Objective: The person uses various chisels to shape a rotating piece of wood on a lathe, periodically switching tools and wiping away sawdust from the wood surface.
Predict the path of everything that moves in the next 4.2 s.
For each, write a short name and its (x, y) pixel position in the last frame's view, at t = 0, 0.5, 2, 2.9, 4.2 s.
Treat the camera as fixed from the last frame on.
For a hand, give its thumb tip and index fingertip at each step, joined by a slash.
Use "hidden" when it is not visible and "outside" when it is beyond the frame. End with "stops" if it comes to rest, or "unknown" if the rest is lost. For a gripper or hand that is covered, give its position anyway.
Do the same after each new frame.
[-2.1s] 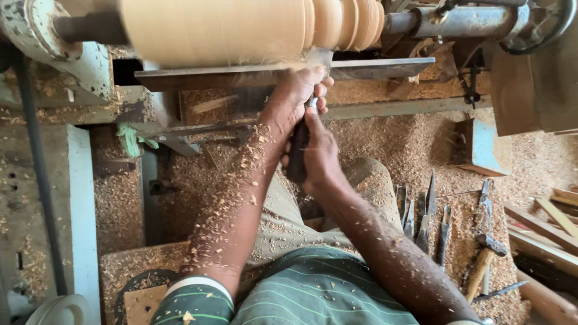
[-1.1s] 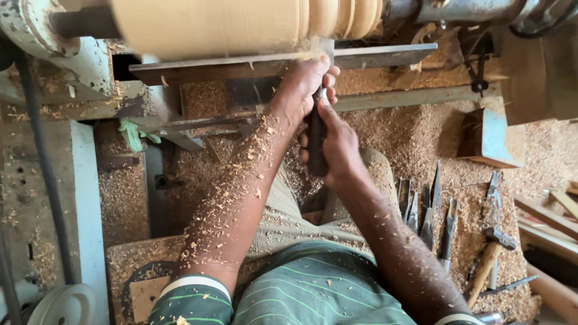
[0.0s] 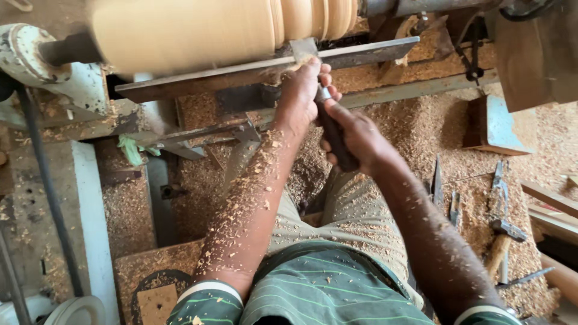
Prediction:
wide flat chisel with dark handle: (326, 102) (279, 107) (310, 105) (324, 95) (336, 96)
left hand: (316, 60)/(327, 70) (292, 61)/(297, 74) (298, 57)/(307, 63) (285, 68)/(292, 67) (300, 64)/(306, 70)
right hand: (334, 102)/(318, 126) (279, 104)/(262, 121) (317, 109)/(312, 88) (332, 105)/(323, 79) (347, 108)/(344, 83)

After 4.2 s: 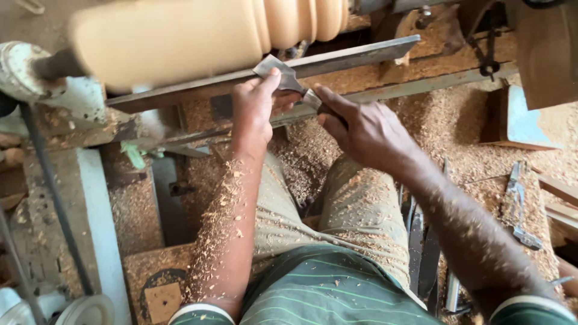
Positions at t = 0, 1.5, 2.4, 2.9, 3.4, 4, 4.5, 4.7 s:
wide flat chisel with dark handle: (316, 103) (343, 86) (356, 73) (351, 105) (334, 109) (310, 108) (321, 109) (329, 113)
left hand: (278, 70)/(285, 75) (299, 54)/(304, 64) (306, 54)/(313, 66) (326, 59)/(351, 68) (322, 59)/(342, 70) (322, 59)/(332, 73) (330, 61)/(343, 77) (331, 61)/(344, 73)
right hand: (325, 118)/(323, 90) (351, 95)/(349, 72) (363, 89)/(353, 65) (359, 112)/(351, 83) (336, 119)/(340, 89) (303, 116)/(319, 91) (316, 119)/(329, 90) (328, 121)/(338, 88)

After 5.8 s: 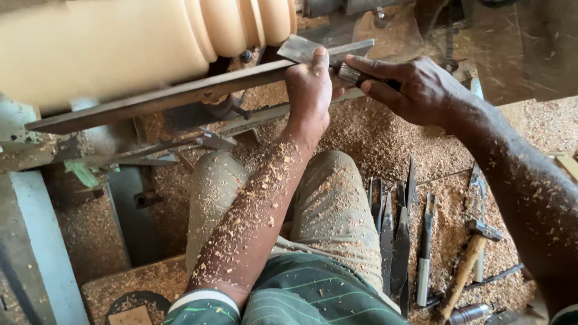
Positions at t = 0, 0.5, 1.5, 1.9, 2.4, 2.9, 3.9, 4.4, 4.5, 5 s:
wide flat chisel with dark handle: (354, 77) (351, 65) (327, 100) (320, 112) (273, 117) (289, 118) (325, 103) (335, 104) (349, 111) (465, 237)
left hand: (320, 48)/(333, 63) (318, 47)/(334, 62) (305, 58)/(320, 60) (306, 60)/(321, 67) (286, 68)/(296, 81) (300, 72)/(305, 77) (309, 54)/(327, 63) (318, 54)/(333, 65) (335, 60)/(343, 72) (363, 72)/(353, 80)
right hand: (365, 87)/(350, 58) (364, 77)/(347, 51) (326, 112)/(326, 74) (318, 124)/(318, 90) (265, 129)/(284, 97) (287, 135)/(300, 101) (329, 116)/(329, 86) (343, 115)/(340, 85) (358, 125)/(352, 94) (436, 251)/(466, 227)

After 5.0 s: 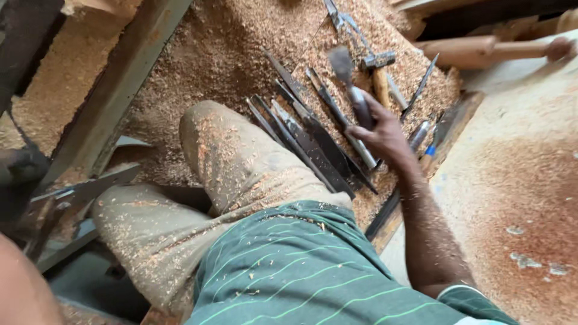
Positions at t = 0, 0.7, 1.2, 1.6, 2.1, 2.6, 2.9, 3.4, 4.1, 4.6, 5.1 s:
wide flat chisel with dark handle: (359, 101) (355, 121) stops
flat dark steel chisel with narrow tip: (325, 146) (323, 144) (284, 121) (81, 92) (76, 70) (56, 103) (38, 120) (50, 116) (54, 116) (64, 113) (50, 117)
left hand: (95, 26)/(102, 40) (151, 121)/(152, 129) (228, 125)/(221, 122) (21, 39)/(67, 38) (23, 32)/(77, 33) (5, 64)/(60, 60) outside/(45, 71) (10, 51)/(46, 53) (21, 56)/(52, 53) (13, 65)/(58, 60) (6, 54)/(50, 55)
right hand: (343, 132)/(357, 91) (314, 139)/(327, 133) (287, 119)/(294, 116) (97, 116)/(78, 59) (64, 89)/(55, 42) (66, 131)/(51, 79) (37, 153)/(28, 97) (45, 150)/(46, 95) (49, 143)/(43, 90) (53, 134)/(41, 86) (56, 141)/(55, 88)

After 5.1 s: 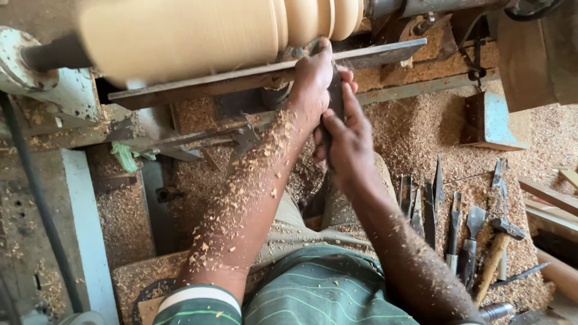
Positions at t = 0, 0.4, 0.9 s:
flat dark steel chisel with narrow tip: (334, 97) (342, 104) (353, 101)
left hand: (322, 38)/(336, 55) (319, 43)/(340, 67) (320, 51)/(336, 58)
right hand: (328, 115)/(346, 83) (338, 122)/(351, 87) (361, 116)/(360, 84)

